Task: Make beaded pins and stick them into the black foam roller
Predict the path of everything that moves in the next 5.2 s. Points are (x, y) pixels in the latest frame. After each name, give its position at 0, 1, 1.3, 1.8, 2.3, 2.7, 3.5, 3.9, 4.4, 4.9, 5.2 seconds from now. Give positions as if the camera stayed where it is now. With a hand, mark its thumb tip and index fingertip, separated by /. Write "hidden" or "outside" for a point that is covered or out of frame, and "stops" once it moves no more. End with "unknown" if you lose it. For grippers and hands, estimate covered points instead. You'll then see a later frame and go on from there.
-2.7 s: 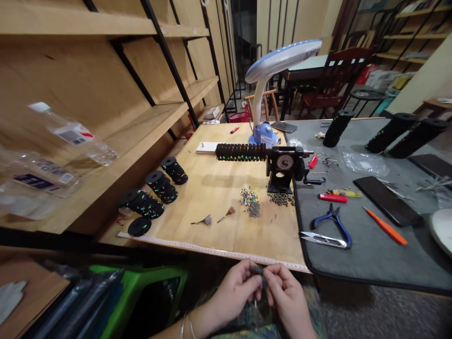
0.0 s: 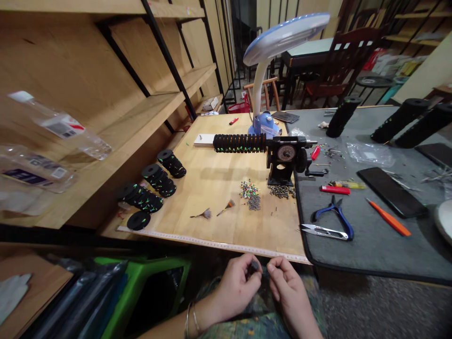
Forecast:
gray bead bundle with white-tipped stem: (254, 269) (228, 233) (238, 256) (248, 257) (229, 230) (222, 216) (212, 196) stops
left hand: (260, 274)/(262, 277) (238, 230)/(241, 232) (255, 262)/(253, 262) (263, 260)/(263, 266) (239, 226)/(240, 232) (215, 196)/(219, 194) (272, 219)/(277, 224) (269, 247)/(262, 247) stops
right hand: (269, 262)/(269, 271) (266, 276)/(272, 286) (269, 271)/(269, 283) (266, 272)/(264, 248) (267, 255)/(269, 265) (281, 253)/(278, 262) (286, 257)/(282, 265) (272, 261)/(267, 267) (268, 261)/(264, 267) stops

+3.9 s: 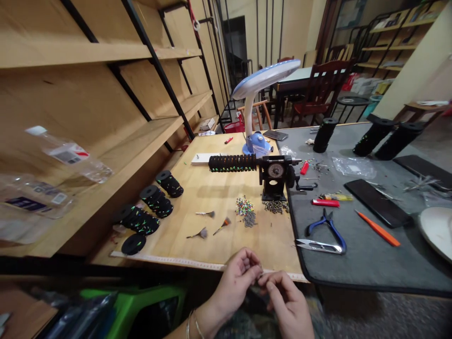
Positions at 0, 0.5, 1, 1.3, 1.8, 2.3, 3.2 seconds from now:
left hand: (264, 265)/(258, 266) (262, 266)/(256, 265) (261, 266)/(257, 266) (261, 266)/(256, 265) (258, 267)/(256, 266) (254, 275)/(258, 276) (245, 258)/(239, 268)
right hand: (268, 280)/(263, 287) (264, 281)/(260, 288) (264, 281)/(260, 289) (264, 280)/(261, 288) (264, 279)/(261, 288) (263, 273)/(260, 281) (254, 277)/(249, 284)

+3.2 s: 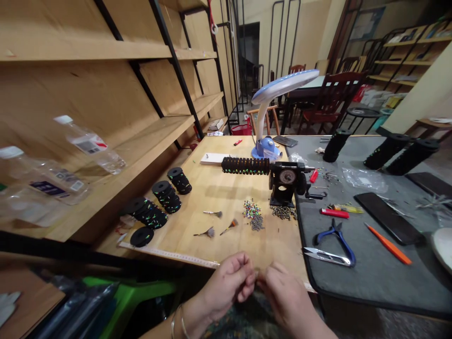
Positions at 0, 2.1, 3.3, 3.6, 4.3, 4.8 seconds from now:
gray bead bundle with white-tipped stem: (216, 214) (214, 204) (250, 291) (247, 291) (242, 288) (245, 292)
left hand: (256, 261)/(247, 270) (213, 210)/(218, 211) (262, 293)/(255, 300) (261, 292)/(253, 299) (255, 290)/(251, 295) (252, 295)/(252, 299)

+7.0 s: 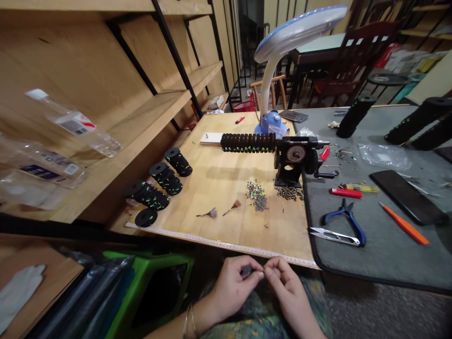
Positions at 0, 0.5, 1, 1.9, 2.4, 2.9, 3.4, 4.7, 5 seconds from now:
gray bead bundle with white-tipped stem: (246, 271) (241, 246) (242, 254) (245, 258) (245, 260) (246, 256) (233, 245) hidden (231, 233)
orange bead bundle with wire stem: (234, 205) (234, 205) (234, 205) (234, 205) (234, 205) (234, 205) (234, 205) (237, 204) (243, 228)
left hand: (261, 271)/(262, 275) (252, 240)/(256, 244) (259, 268)/(258, 260) (267, 263)/(267, 263) (261, 259)/(264, 264) (257, 255)/(261, 260) (256, 246)/(253, 253) (235, 208)/(237, 206) (249, 231)/(248, 234)
right hand: (265, 267)/(265, 276) (262, 276)/(268, 286) (274, 266)/(274, 276) (271, 266)/(271, 277) (271, 270)/(272, 243) (260, 259)/(261, 268) (291, 253)/(292, 228) (271, 243)/(270, 251) (274, 249)/(272, 258)

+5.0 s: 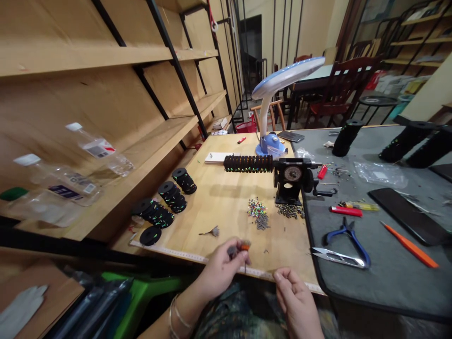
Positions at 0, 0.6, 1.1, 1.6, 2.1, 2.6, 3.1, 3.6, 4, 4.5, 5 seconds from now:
gray bead bundle with white-tipped stem: (232, 252) (244, 288) (247, 288) (242, 288) (243, 295) (244, 298) (245, 299) (248, 301) stops
orange bead bundle with wire stem: (244, 247) (257, 287) (258, 288) (250, 286) (250, 289) (251, 291) (252, 294) (255, 297) (255, 299) (256, 301) (254, 297)
left hand: (250, 250)/(249, 254) (266, 292)/(259, 296) (269, 292)/(261, 295) (264, 290)/(258, 298) (258, 293)/(258, 297) (260, 297)/(259, 300) (261, 298)/(260, 302) (263, 304)/(263, 307) (262, 308)/(263, 309) (263, 311)/(265, 312) (263, 305)/(263, 307)
right hand: (276, 270)/(274, 281) (267, 283)/(266, 296) (266, 285)/(267, 295) (266, 289)/(269, 302) (266, 296)/(268, 309) (266, 294)/(268, 307) (266, 294)/(267, 305) (269, 291)/(270, 301) (273, 288)/(273, 298) (274, 286)/(273, 297) (273, 286)/(272, 294)

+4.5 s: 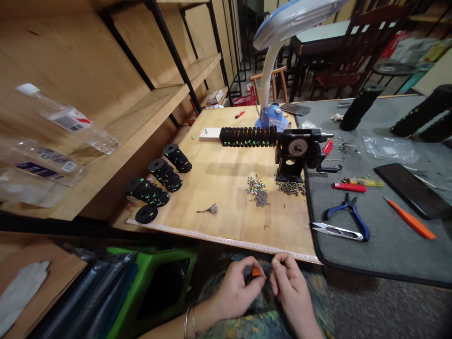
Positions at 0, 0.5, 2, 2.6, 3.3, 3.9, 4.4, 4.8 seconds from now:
gray bead bundle with white-tipped stem: (248, 273) (247, 273) (213, 208) (218, 212) (245, 244) (247, 252) (252, 259) (255, 263)
orange bead bundle with wire stem: (256, 271) (253, 268) (228, 200) (224, 194) stops
left hand: (261, 279)/(264, 280) (262, 274)/(262, 276) (228, 205)/(226, 207) (235, 208)/(236, 209) (268, 247)/(265, 256) (270, 257)/(265, 257) (263, 261)/(257, 265) (267, 265)/(259, 270)
right hand: (274, 258)/(272, 267) (272, 258)/(271, 264) (278, 263)/(279, 273) (282, 258)/(278, 265) (280, 264)/(278, 247) (265, 258)/(268, 270) (269, 256)/(268, 266) (266, 258)/(265, 267)

